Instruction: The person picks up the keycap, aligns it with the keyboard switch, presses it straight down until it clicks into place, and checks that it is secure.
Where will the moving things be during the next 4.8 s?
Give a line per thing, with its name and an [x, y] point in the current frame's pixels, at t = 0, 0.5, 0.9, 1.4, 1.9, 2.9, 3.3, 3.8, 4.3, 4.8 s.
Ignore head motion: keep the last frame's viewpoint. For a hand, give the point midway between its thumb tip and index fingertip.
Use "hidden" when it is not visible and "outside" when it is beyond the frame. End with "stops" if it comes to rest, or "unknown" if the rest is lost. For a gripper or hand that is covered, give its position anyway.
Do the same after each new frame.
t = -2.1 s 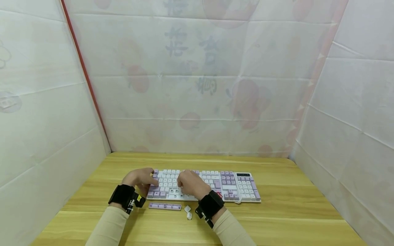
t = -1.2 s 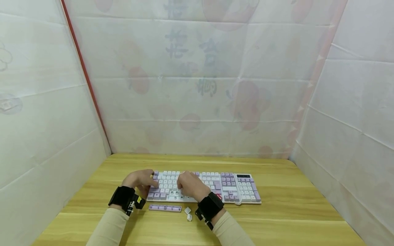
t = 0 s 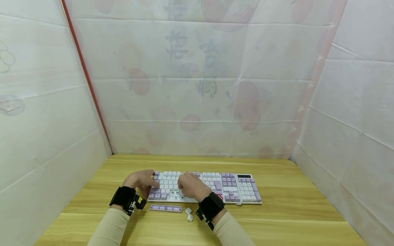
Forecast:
right hand: [187, 188] [187, 188] [187, 190] [186, 193] [185, 191] [184, 191] [182, 194] [184, 190] [183, 195] [183, 194]

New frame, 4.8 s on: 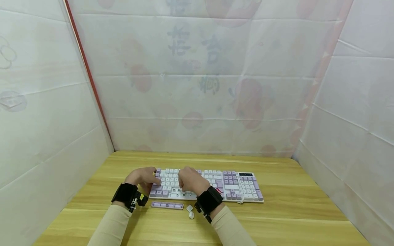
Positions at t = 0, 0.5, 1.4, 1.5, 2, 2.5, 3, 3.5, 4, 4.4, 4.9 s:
right hand: [184, 192] [185, 191] [184, 191] [184, 190] [186, 191] [185, 190] [186, 191] [188, 190] [189, 192] [190, 192] [192, 191]

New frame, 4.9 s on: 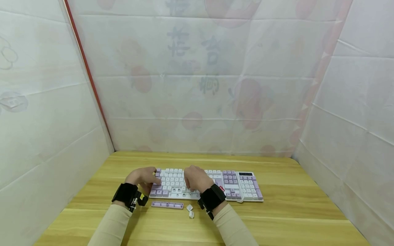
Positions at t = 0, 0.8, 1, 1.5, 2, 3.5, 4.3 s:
white keycap: [190, 207] [190, 207] [190, 207] [190, 207] [190, 208] [182, 198] [181, 199]
right hand: [192, 191] [187, 192] [187, 192] [188, 195] [189, 210] [185, 204] [183, 208]

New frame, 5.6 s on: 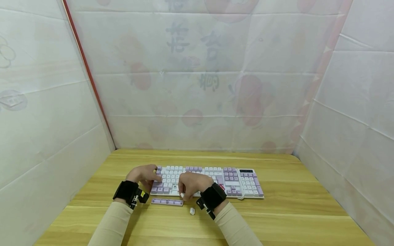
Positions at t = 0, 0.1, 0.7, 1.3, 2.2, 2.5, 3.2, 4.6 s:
white keycap: [182, 195] [182, 195] [180, 187] [178, 184] [179, 185] [179, 186] [179, 186] [175, 184]
right hand: [185, 201] [185, 201] [180, 194] [178, 189] [179, 190] [180, 191] [180, 190] [177, 187]

